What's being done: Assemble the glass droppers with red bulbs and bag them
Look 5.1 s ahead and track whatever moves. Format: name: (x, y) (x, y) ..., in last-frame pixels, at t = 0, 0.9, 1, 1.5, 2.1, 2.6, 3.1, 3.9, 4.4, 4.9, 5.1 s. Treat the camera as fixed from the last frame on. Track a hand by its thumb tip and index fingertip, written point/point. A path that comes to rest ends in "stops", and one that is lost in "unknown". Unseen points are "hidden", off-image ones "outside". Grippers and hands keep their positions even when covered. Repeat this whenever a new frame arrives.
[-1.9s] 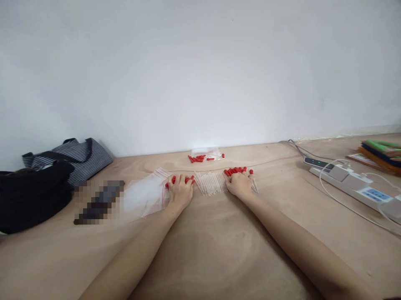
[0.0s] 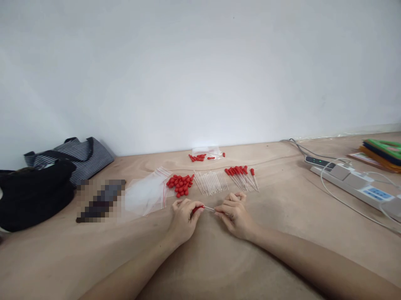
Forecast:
red rubber bulb: (199, 208) (203, 217) (204, 217) (210, 185) (223, 173) stops
clear glass dropper tube: (211, 209) (213, 216) (213, 216) (221, 190) (230, 180) hidden hidden hidden hidden hidden hidden
clear glass dropper tube: hidden hidden hidden hidden hidden hidden (224, 187) (221, 208) (219, 205) (213, 211) (213, 213)
left hand: (201, 208)/(204, 209) (207, 218)/(209, 221) (207, 217)/(209, 220) (195, 201)/(194, 188) (192, 201)/(192, 196) (190, 191)/(185, 189) (187, 188)/(183, 186) (193, 209)/(195, 208) (202, 210)/(204, 211) (202, 211)/(205, 212) (203, 212)/(204, 214)
right hand: (217, 212)/(214, 215) (217, 212)/(219, 220) (217, 211)/(218, 221) (229, 194)/(226, 195) (233, 181)/(234, 185) (227, 179)/(229, 183) (227, 190)/(229, 194) (229, 211)/(228, 208) (227, 205)/(226, 208) (221, 214)/(216, 215) (219, 216)/(216, 218)

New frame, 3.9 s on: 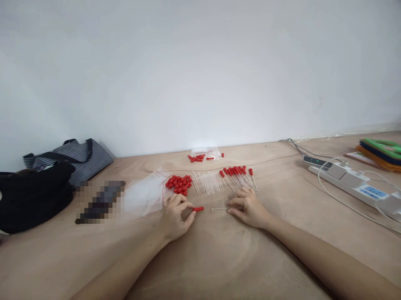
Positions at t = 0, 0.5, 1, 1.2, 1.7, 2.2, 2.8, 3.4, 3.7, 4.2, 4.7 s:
red rubber bulb: (199, 209) (201, 209) (201, 210) (200, 212) (202, 216) (201, 215) (203, 216) (203, 215) (202, 213) (231, 171) hidden
clear glass dropper tube: (220, 208) (218, 205) (213, 211) (212, 213) (213, 214) (212, 213) (212, 215) (213, 215) (213, 212) (239, 180) hidden
left hand: (192, 209)/(194, 208) (202, 210)/(204, 211) (202, 211)/(204, 212) (202, 212)/(204, 214) (204, 214)/(205, 218) (204, 213)/(206, 217) (207, 216)/(207, 219) (206, 214)/(207, 218) (204, 214)/(205, 216) (195, 206)/(195, 193) (195, 207)/(196, 201)
right hand: (228, 211)/(227, 208) (226, 205)/(225, 208) (221, 214)/(216, 214) (219, 216)/(215, 218) (222, 214)/(218, 217) (220, 213)/(218, 217) (217, 213)/(218, 220) (217, 212)/(220, 223) (217, 211)/(218, 220) (239, 179)/(237, 178) (234, 178)/(233, 181)

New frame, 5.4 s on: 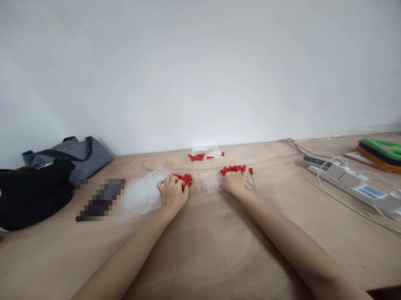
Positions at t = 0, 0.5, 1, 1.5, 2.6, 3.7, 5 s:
clear glass dropper tube: hidden (224, 207) (222, 205) (214, 207) (212, 217) hidden hidden
left hand: (186, 186)/(185, 186) (198, 215)/(200, 214) (203, 214)/(204, 213) (201, 211)/(205, 209) (205, 219)/(206, 221) (194, 206)/(195, 197) (200, 207)/(201, 208)
right hand: (226, 178)/(227, 181) (235, 206)/(236, 207) (228, 204)/(227, 207) (223, 210)/(220, 213) (216, 213)/(218, 221) (236, 178)/(236, 178) (221, 181)/(223, 187)

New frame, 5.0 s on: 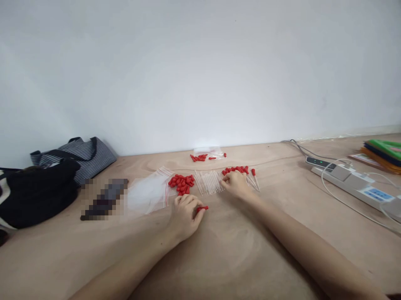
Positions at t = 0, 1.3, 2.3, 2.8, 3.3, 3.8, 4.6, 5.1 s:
red rubber bulb: (203, 208) (203, 208) (202, 218) (203, 219) (200, 216) (234, 170) hidden hidden
clear glass dropper tube: (221, 182) (215, 209) (214, 217) (213, 217) (214, 215) (241, 179) hidden hidden
left hand: (202, 208)/(203, 209) (203, 209)/(206, 209) (206, 218)/(212, 208) (208, 218)/(213, 203) (205, 216)/(211, 203) (198, 205)/(198, 191) (191, 186)/(191, 181) (191, 180)/(192, 181)
right hand: (223, 182)/(225, 187) (222, 211)/(220, 213) (221, 216)/(216, 219) (217, 215)/(218, 220) (221, 214)/(222, 218) (243, 181)/(243, 188) (232, 180)/(234, 184) (226, 179)/(228, 184)

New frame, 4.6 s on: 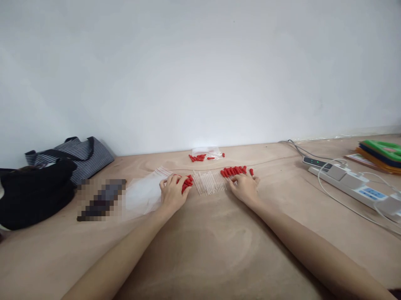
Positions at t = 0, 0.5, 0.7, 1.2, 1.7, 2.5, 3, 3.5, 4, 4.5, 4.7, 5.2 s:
red rubber bulb: hidden hidden hidden (199, 211) (200, 210) (200, 208) (200, 213) (201, 216) (200, 212) (247, 166) (248, 170) (248, 173)
clear glass dropper tube: hidden hidden hidden (218, 211) (216, 214) (211, 210) (211, 213) (211, 216) (212, 213) (253, 175) (252, 178) (253, 180)
left hand: (189, 187)/(189, 181) (190, 180)/(190, 181) (189, 182)/(191, 180) (195, 214)/(201, 213) (201, 213)/(204, 210) (201, 210)/(204, 209) (202, 214)/(205, 216) (205, 216)/(206, 219) (204, 214)/(205, 213) (196, 210)/(197, 198) (196, 211)/(198, 200) (197, 211)/(199, 209)
right hand: (230, 180)/(233, 184) (224, 179)/(227, 184) (223, 179)/(225, 184) (227, 210)/(230, 213) (224, 212)/(222, 212) (218, 214)/(214, 216) (222, 214)/(216, 217) (218, 212)/(218, 219) (217, 214)/(216, 216) (251, 175)/(251, 175) (252, 178)/(253, 178) (245, 180)/(244, 181)

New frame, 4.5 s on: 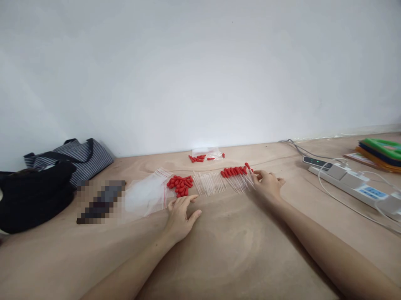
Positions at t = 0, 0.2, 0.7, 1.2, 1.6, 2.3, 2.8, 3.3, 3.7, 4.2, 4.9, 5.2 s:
glass dropper with red bulb: (253, 175) (253, 175) (258, 174) (262, 180) stops
clear glass dropper tube: (253, 175) (253, 178) (253, 181) stops
red rubber bulb: hidden hidden hidden hidden hidden hidden (200, 210) (201, 211) (201, 213) (203, 217) (205, 214) (205, 213)
clear glass dropper tube: hidden hidden hidden hidden hidden (222, 206) (219, 208) (215, 209) (212, 212) (212, 217) (213, 213) (213, 212)
left hand: (196, 211)/(198, 198) (197, 212)/(199, 201) (198, 212)/(200, 210) (187, 184)/(190, 183) (191, 182)/(192, 187) (189, 180)/(190, 183) (202, 211)/(204, 209) (203, 213)/(206, 212) (205, 214)/(206, 215) (206, 218)/(207, 222) (209, 214)/(209, 218) (209, 213)/(209, 216)
right hand: (251, 175)/(251, 175) (253, 178)/(253, 179) (246, 181)/(244, 181) (225, 180)/(227, 184) (226, 181)/(227, 185) (234, 205)/(236, 208) (225, 210)/(223, 208) (223, 209)/(223, 212) (219, 215)/(216, 217) (221, 216)/(217, 221) (216, 212)/(218, 217) (216, 211)/(217, 215)

